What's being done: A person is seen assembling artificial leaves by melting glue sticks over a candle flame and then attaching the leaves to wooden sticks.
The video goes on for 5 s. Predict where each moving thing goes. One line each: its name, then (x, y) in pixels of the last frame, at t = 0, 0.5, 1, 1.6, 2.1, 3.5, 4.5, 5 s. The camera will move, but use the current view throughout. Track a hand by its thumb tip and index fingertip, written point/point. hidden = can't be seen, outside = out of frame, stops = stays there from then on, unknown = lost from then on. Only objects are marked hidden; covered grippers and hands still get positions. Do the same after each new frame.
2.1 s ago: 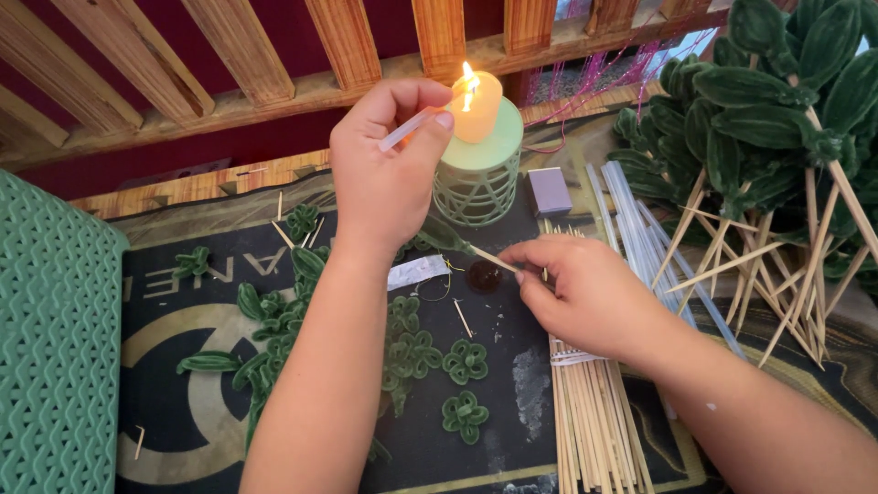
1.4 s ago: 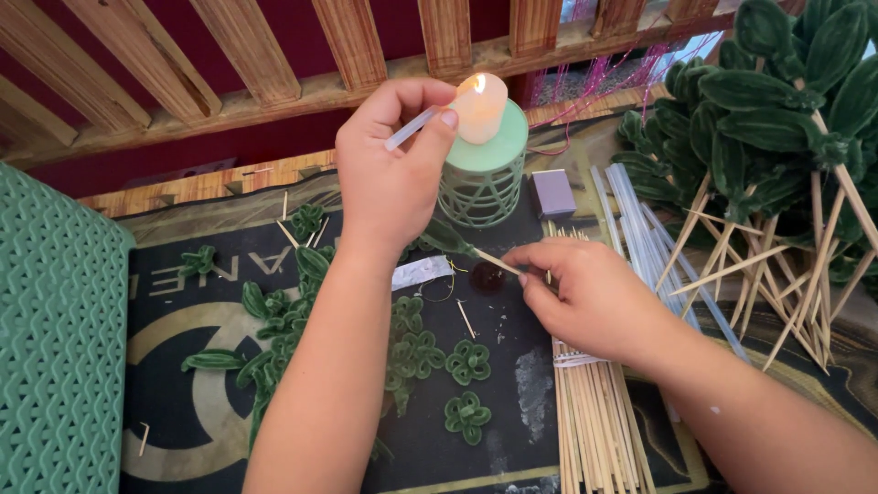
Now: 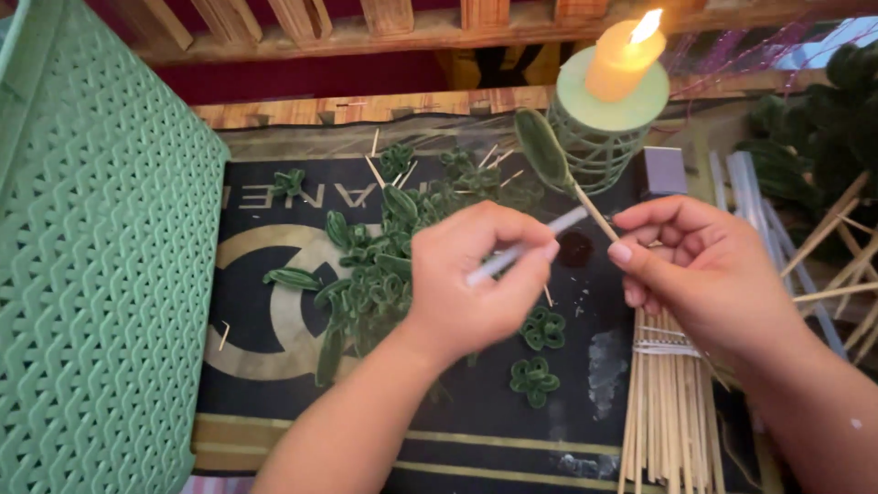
translucent glue stick: (527, 246) (551, 255) (566, 280) (541, 246) (548, 249) (376, 160) (518, 211) (518, 209)
wooden skewer tipped with a green leaf: (608, 231) (607, 238) (603, 248) (604, 246) (606, 249) (561, 295) (594, 291) (589, 300)
green pipe-cleaner leaf: hidden hidden hidden hidden hidden (439, 220) (554, 277) (555, 279)
left hand: (549, 244)/(546, 247) (558, 248)/(561, 258) (573, 280)/(575, 289) (554, 240)/(544, 229) (541, 243)/(545, 233) (439, 217)/(387, 193) (554, 268)/(525, 252) (552, 272)/(524, 244)
right hand: (614, 252)/(617, 228) (611, 254)/(625, 241) (607, 261)/(650, 250) (607, 261)/(661, 253) (612, 264)/(666, 261) (581, 314)/(614, 299) (580, 300)/(627, 294) (593, 307)/(643, 327)

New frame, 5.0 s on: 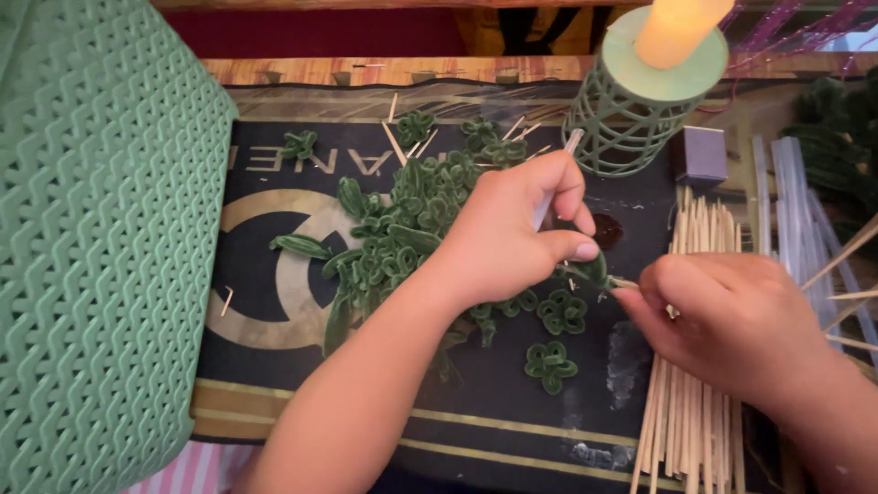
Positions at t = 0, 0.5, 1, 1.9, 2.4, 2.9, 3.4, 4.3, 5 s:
translucent glue stick: (554, 180) (283, 105) (384, 114) (540, 183) outside (643, 35) outside (624, 2) outside
wooden skewer tipped with a green leaf: (620, 283) (660, 246) (661, 240) (697, 219) (842, 163) (852, 134) (819, 136) (785, 154) (784, 155)
green pipe-cleaner leaf: (587, 258) (622, 195) (624, 190) (666, 156) (844, 45) (819, 47) outside (831, 32) (827, 34)
green pipe-cleaner leaf: hidden hidden hidden (614, 247) (642, 243) stops
left hand: (586, 250)/(559, 218) (358, 138)/(322, 133) (419, 178)/(408, 152) (571, 239)/(555, 219) outside outside outside (644, 4)/outside outside
right hand: (625, 290)/(679, 314) (642, 262)/(688, 251) (650, 260)/(690, 249) (672, 231)/(717, 231) (794, 186)/(868, 184) (833, 143)/outside (794, 155)/outside (763, 165)/(838, 158) (762, 165)/(831, 158)

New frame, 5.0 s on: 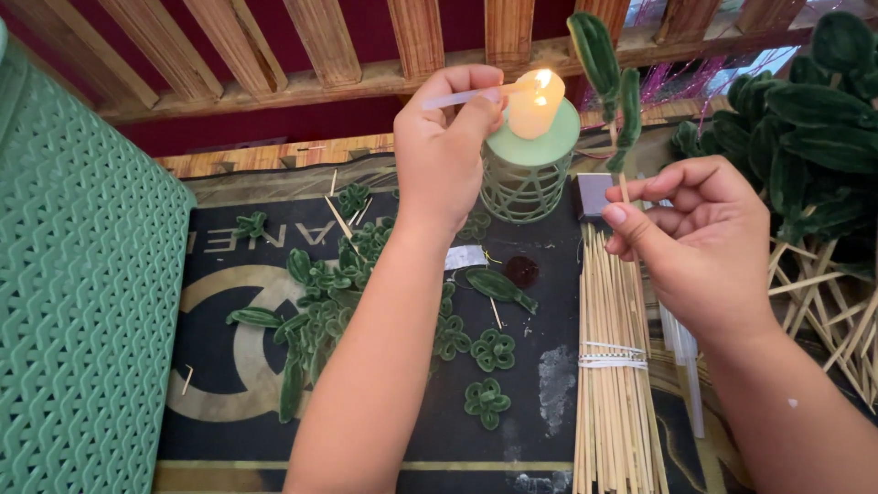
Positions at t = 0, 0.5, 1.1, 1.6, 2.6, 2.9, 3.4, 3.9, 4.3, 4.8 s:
translucent glue stick: (476, 95) (478, 93) (476, 93) (476, 92) (582, 171) (593, 195) (598, 189) (612, 202) (617, 185) (587, 147)
wooden skewer tipped with a green leaf: (626, 199) (624, 197) (623, 197) (622, 197) (632, 193) (635, 193) (638, 190) (640, 190) (650, 182) (643, 187)
green pipe-cleaner leaf: (630, 107) (628, 108) (626, 109) (624, 108) (636, 106) (640, 105) (637, 107) (634, 107) (650, 101) (645, 108)
left hand: (491, 95)/(498, 82) (494, 92)/(501, 79) (491, 90)/(499, 77) (494, 91)/(500, 78) (587, 178)/(607, 180) (597, 182)/(602, 193) (602, 183)/(614, 188) (599, 211)/(614, 213) (617, 200)/(643, 190) (617, 156)/(624, 158)
right hand: (612, 208)/(659, 199) (611, 208)/(657, 199) (610, 210)/(653, 201) (611, 210)/(654, 202) (619, 203)/(674, 198) (625, 203)/(688, 202) (628, 199)/(691, 201) (631, 198)/(693, 200) (640, 192)/(707, 194) (631, 198)/(699, 202)

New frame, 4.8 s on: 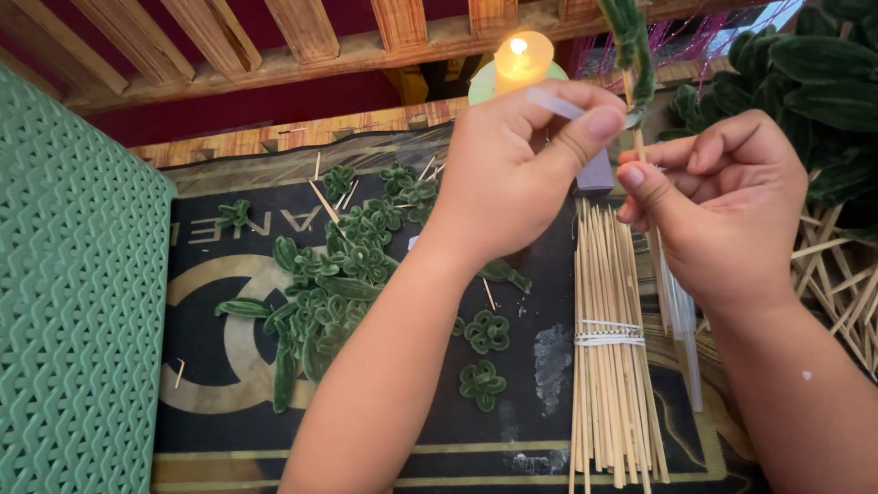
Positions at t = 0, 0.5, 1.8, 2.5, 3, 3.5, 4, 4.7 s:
translucent glue stick: (579, 111) (564, 99) (462, 234) (385, 221) (344, 211) (386, 215) (398, 230) (393, 224)
wooden skewer tipped with a green leaf: (641, 154) (642, 162) (600, 201) (569, 220) (567, 218) (557, 242) (561, 239) (574, 240)
green pipe-cleaner leaf: (642, 66) (641, 72) (595, 128) (536, 149) (533, 146) (515, 171) (518, 167) (537, 179)
green pipe-cleaner leaf: (502, 273) (502, 273) (504, 273) (436, 209) (439, 231) (464, 233) (476, 231) (494, 247)
left hand: (611, 119)/(619, 121) (599, 86)/(544, 150) (469, 277)/(464, 275) (444, 242)/(405, 249) (416, 232)/(369, 244) (467, 236)/(402, 239) (477, 234)/(417, 253) (483, 261)/(408, 250)
right hand: (628, 166)/(700, 167) (628, 174)/(703, 172) (589, 216)/(606, 183) (561, 233)/(568, 215) (559, 229)/(567, 211) (546, 253)/(554, 235) (544, 249)/(560, 237) (563, 241)/(582, 234)

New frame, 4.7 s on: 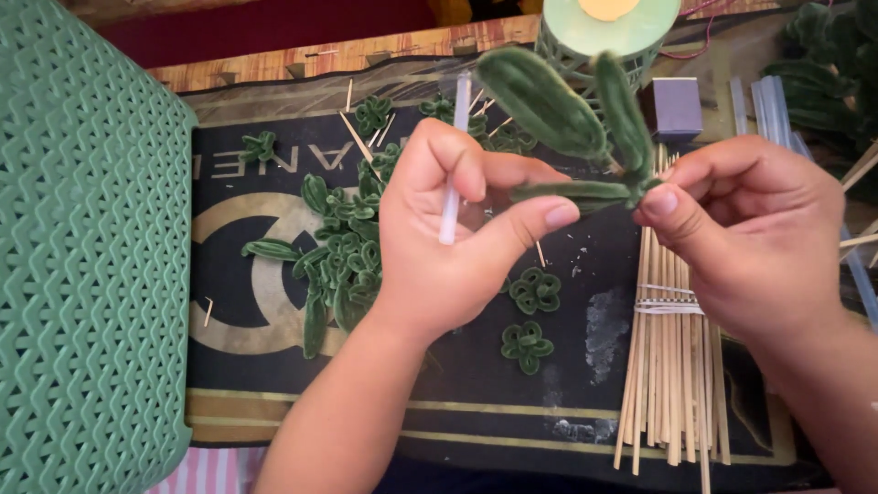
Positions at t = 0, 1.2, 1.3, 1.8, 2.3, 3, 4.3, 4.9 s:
translucent glue stick: (456, 158) (465, 170) (466, 169) (447, 151) (447, 149) (447, 154) (477, 179) (371, 153)
wooden skewer tipped with a green leaf: (658, 192) (664, 169) (665, 169) (647, 187) (642, 213) (636, 222) (667, 202) (628, 208)
green pipe-cleaner leaf: (621, 114) (646, 83) (644, 84) (617, 109) (623, 138) (615, 141) (646, 132) (589, 155)
green pipe-cleaner leaf: (576, 193) (590, 188) (589, 187) (563, 180) (573, 207) (564, 207) (588, 214) (552, 210)
left hand: (565, 210)/(472, 192) (576, 209)/(488, 212) (576, 206)/(488, 212) (548, 192)/(464, 185) (544, 204)/(462, 188) (545, 206)/(461, 201) (575, 225)/(495, 224) (485, 169)/(428, 169)
right hand: (644, 193)/(670, 186) (664, 174)/(675, 156) (665, 174)/(670, 157) (656, 193)/(645, 170) (656, 197)/(632, 206) (637, 206)/(626, 206) (644, 207)/(642, 187) (600, 212)/(616, 180)

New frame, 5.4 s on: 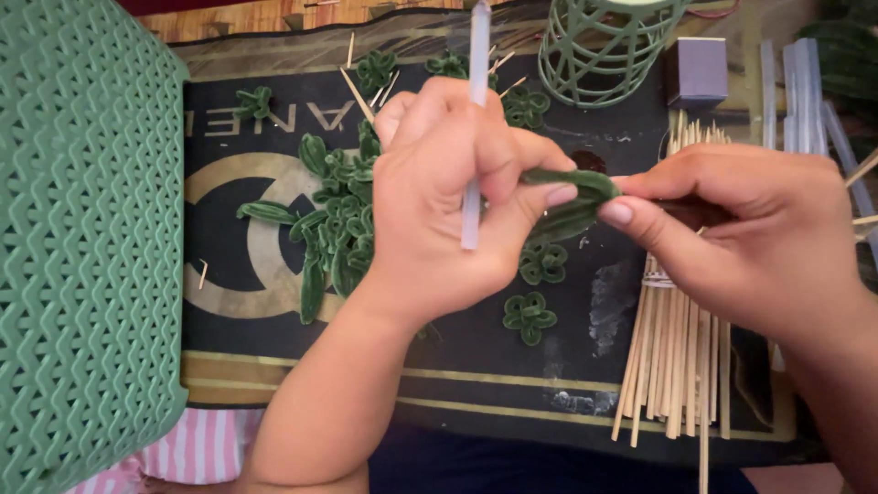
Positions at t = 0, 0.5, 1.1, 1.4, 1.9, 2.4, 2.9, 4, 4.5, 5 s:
translucent glue stick: (475, 126) (480, 103) (333, 69) (341, 13) outside outside outside outside stops
wooden skewer tipped with a green leaf: (620, 196) (617, 203) (682, 175) (824, 53) outside outside outside outside outside outside
green pipe-cleaner leaf: (569, 182) (565, 153) (651, 77) outside outside outside outside outside outside outside
green pipe-cleaner leaf: (560, 224) (545, 227) (576, 154) outside outside outside outside outside outside outside
left hand: (566, 177)/(493, 195) (556, 151)/(505, 151) (434, 71)/(385, 74) (349, 27)/outside outside outside outside outside outside outside
right hand: (607, 207)/(618, 194) (620, 214)/(598, 190) (691, 189)/(680, 150) (813, 90)/outside (863, 10)/outside (825, 57)/outside (823, 27)/(819, 8) (820, 42)/(792, 20) (811, 44)/(785, 24) (806, 41)/(777, 24)

